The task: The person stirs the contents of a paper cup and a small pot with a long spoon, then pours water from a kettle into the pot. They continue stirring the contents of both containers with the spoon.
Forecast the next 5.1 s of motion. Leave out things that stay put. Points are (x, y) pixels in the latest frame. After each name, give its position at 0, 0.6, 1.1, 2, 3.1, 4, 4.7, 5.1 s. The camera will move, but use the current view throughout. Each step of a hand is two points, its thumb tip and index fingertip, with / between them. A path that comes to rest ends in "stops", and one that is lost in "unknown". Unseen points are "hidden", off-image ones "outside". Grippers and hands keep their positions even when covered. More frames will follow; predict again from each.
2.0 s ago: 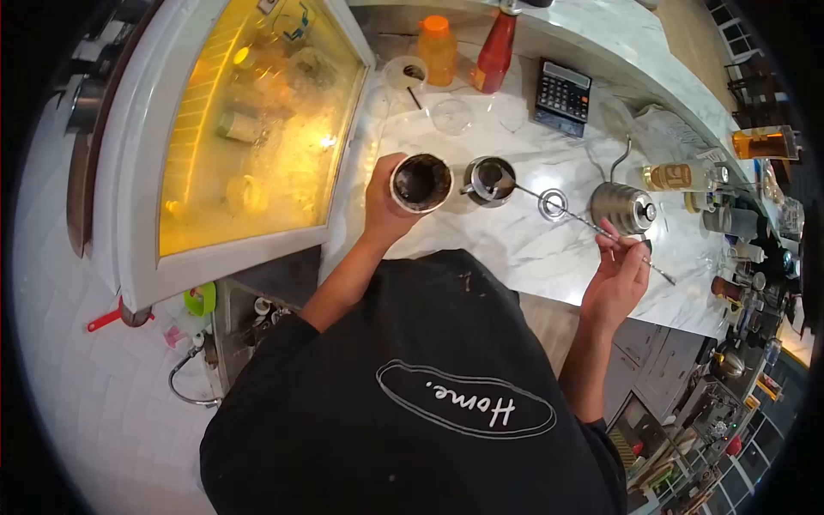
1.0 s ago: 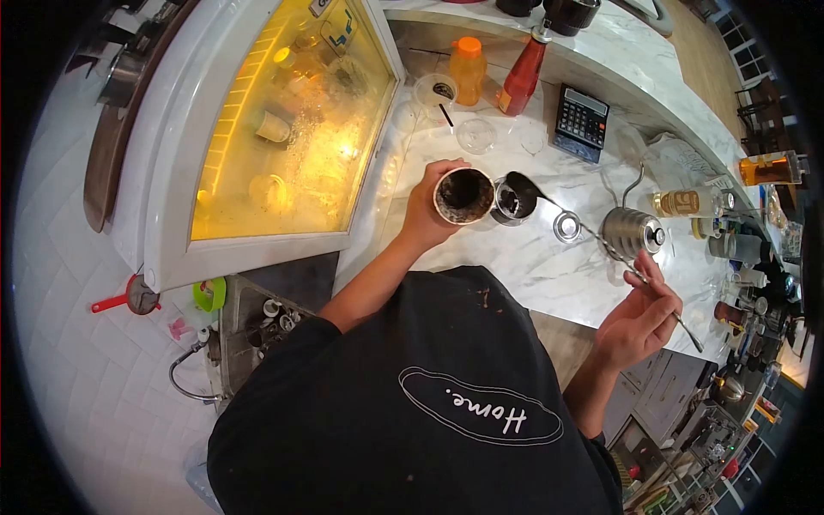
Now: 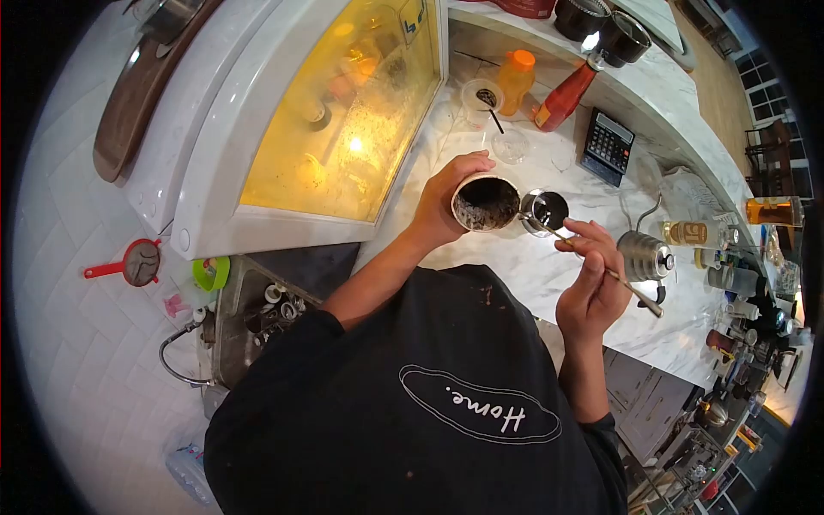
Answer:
white paper cup with dark contents: (485, 203) (487, 212) (511, 220) (501, 225) (550, 210) (585, 243) (593, 256) (588, 253)
long twisted metal bar spoon: (566, 243) (557, 239) (576, 252) (636, 248) (659, 277) (696, 297) (704, 293) (692, 280)
left hand: (498, 214)/(490, 169) (484, 223)/(488, 187) (504, 233)/(513, 196) (510, 241)/(491, 202) (557, 220)/(537, 186) (579, 221)/(585, 217) (583, 229)/(595, 232) (582, 229)/(586, 229)
right hand: (592, 249)/(574, 241) (595, 246)/(575, 243) (609, 256)/(591, 254) (671, 266)/(656, 258) (699, 302)/(683, 288) (721, 311)/(701, 292) (721, 287)/(704, 281) (719, 279)/(698, 273)

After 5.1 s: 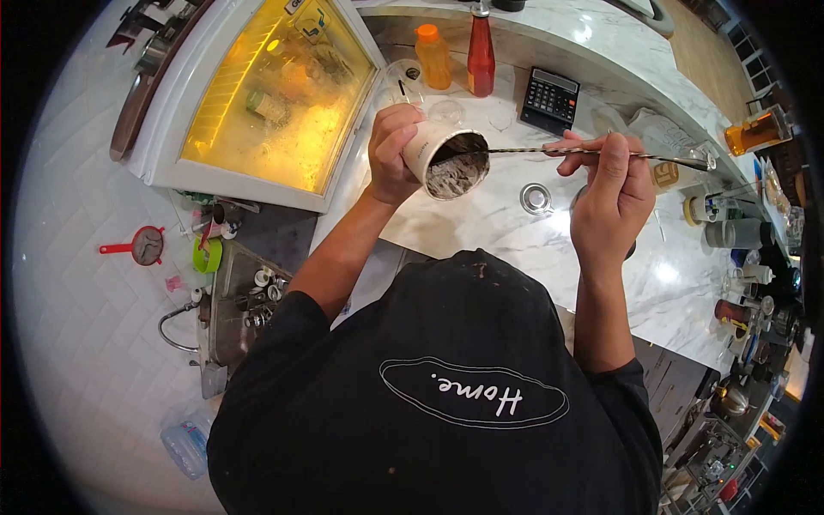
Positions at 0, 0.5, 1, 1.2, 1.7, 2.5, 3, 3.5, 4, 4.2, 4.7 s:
white paper cup with dark contents: (449, 161) (433, 149) (427, 140) (425, 141) (429, 146) (436, 152) (422, 157) (410, 163) (412, 172) (412, 176) (421, 175)
long twisted metal bar spoon: (573, 151) (559, 150) (558, 153) (566, 150) (565, 117) (550, 151) (520, 149) (553, 154) (534, 170) (540, 164) (557, 165)
left hand: (452, 145)/(412, 128) (437, 130)/(393, 113) (451, 158)/(388, 104) (452, 161)/(389, 102) (456, 182)/(397, 105) (453, 189)/(404, 111) (443, 197)/(391, 124) (437, 195)/(384, 143) (433, 199)/(388, 157) (433, 201)/(389, 162) (444, 189)/(407, 147)
right hand: (614, 136)/(586, 144) (602, 138)/(573, 145) (607, 158)/(578, 150) (610, 153)/(574, 145) (582, 100)/(552, 111) (583, 141)/(555, 149) (575, 133)/(550, 143) (609, 154)/(590, 157) (559, 171)/(538, 173) (573, 170)/(551, 168) (622, 178)/(597, 168)

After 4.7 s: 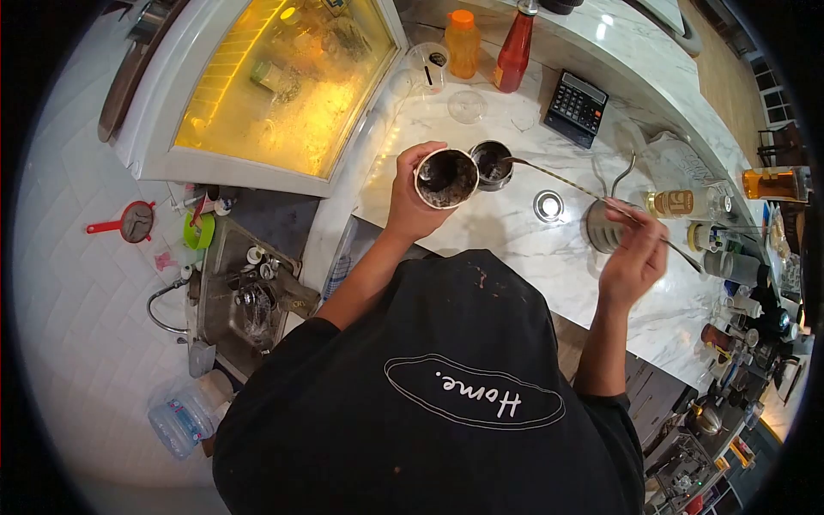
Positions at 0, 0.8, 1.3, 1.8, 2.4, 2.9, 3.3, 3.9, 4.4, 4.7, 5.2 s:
white paper cup with dark contents: (445, 179) (462, 159) (461, 121) (466, 117) (476, 152) (462, 163) (438, 151) (421, 158) (421, 168) (426, 167) (425, 158)
long twisted metal bar spoon: (592, 196) (581, 173) (635, 138) (641, 151) (587, 182) (549, 169) (564, 170) (574, 187) (567, 199) (569, 198) (567, 188)
left hand: (467, 196)/(433, 147) (482, 168)/(449, 119) (485, 127)/(443, 76) (489, 117)/(446, 69) (486, 159)/(465, 123) (464, 171)/(451, 137) (453, 163)/(425, 127) (442, 174)/(405, 143) (442, 177)/(410, 142) stops
right hand: (653, 224)/(630, 207) (595, 163)/(565, 159) (654, 120)/(612, 121) (681, 148)/(641, 140) (616, 176)/(589, 178) (587, 164)/(565, 170) (621, 176)/(599, 177) (593, 188)/(574, 185) (588, 200)/(565, 201) (590, 203)/(567, 203) (595, 192)/(572, 187)

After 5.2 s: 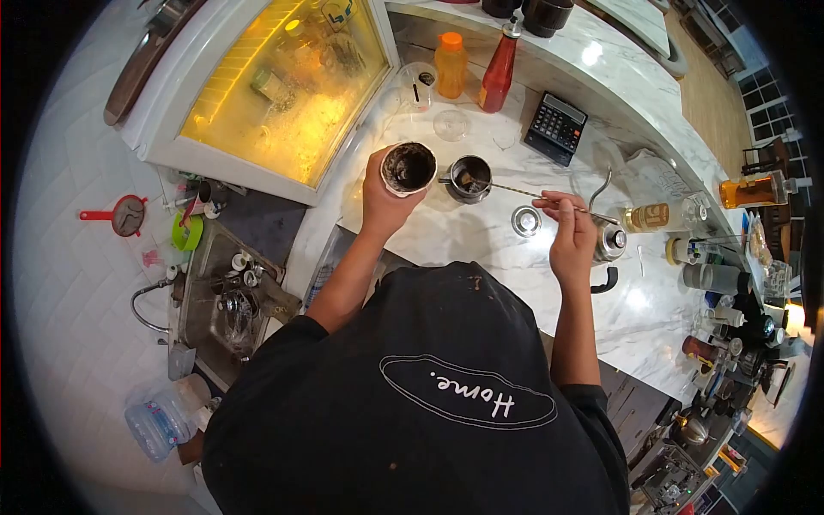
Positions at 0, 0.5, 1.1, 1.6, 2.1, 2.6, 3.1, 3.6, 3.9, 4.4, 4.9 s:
white paper cup with dark contents: (408, 169) (409, 176) (410, 170) (416, 167) (485, 146) (514, 119) (510, 128) stops
long twisted metal bar spoon: (541, 197) (549, 195) (559, 186) (571, 184) (583, 149) (571, 84) (544, 84) (542, 85) (544, 83) (539, 83) (538, 85)
left hand: (427, 184)/(400, 149) (427, 193)/(398, 156) (425, 189)/(398, 150) (426, 189)/(405, 144) (478, 178)/(482, 118) (510, 147)/(518, 107) (509, 143)/(507, 113) (505, 145)/(503, 112) (496, 136)/(488, 104) (454, 131)/(442, 112) (429, 152)/(418, 137)
right hand: (567, 200)/(545, 196) (578, 197)/(556, 197) (609, 197)/(590, 192) (632, 199)/(611, 195) (651, 137)/(625, 138) (580, 66)/(577, 83) (542, 81)/(546, 90) (536, 86)/(540, 94) (536, 87)/(542, 94) (528, 89)/(535, 94) (535, 95)/(549, 101)

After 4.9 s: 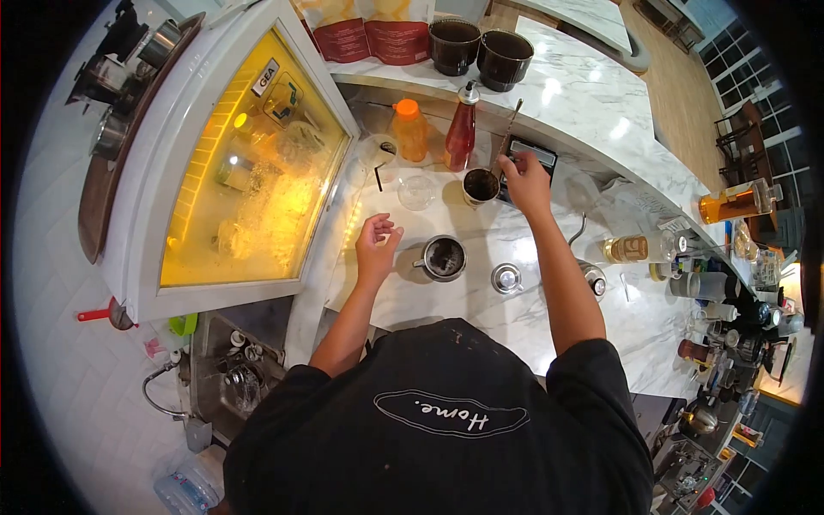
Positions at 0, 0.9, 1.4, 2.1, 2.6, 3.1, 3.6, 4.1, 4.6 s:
steel gooseneck kettle: (583, 281) (583, 281) (575, 298) (540, 347) (506, 354) (508, 353) (510, 369) (513, 362) (513, 372)
left hand: (401, 231)/(388, 216) (428, 311)/(426, 293) (419, 308)/(417, 289) (404, 293)/(398, 272) (402, 293)/(397, 272) unknown
right hand: (501, 157)/(516, 156) (588, 319)/(602, 319) (584, 318)/(574, 329) (561, 368)/(560, 387) (516, 372)/(528, 388) (518, 370)/(530, 387) (521, 386)/(533, 405) (524, 382)/(538, 400) (526, 389)/(540, 407)

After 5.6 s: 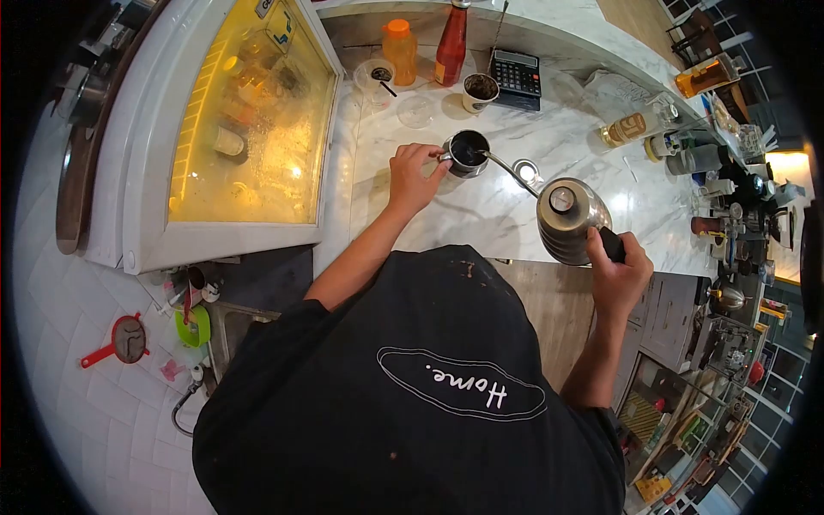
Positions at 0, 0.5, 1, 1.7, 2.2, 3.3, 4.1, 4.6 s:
left hand: (448, 166)/(440, 152) (421, 197)/(410, 169) stops

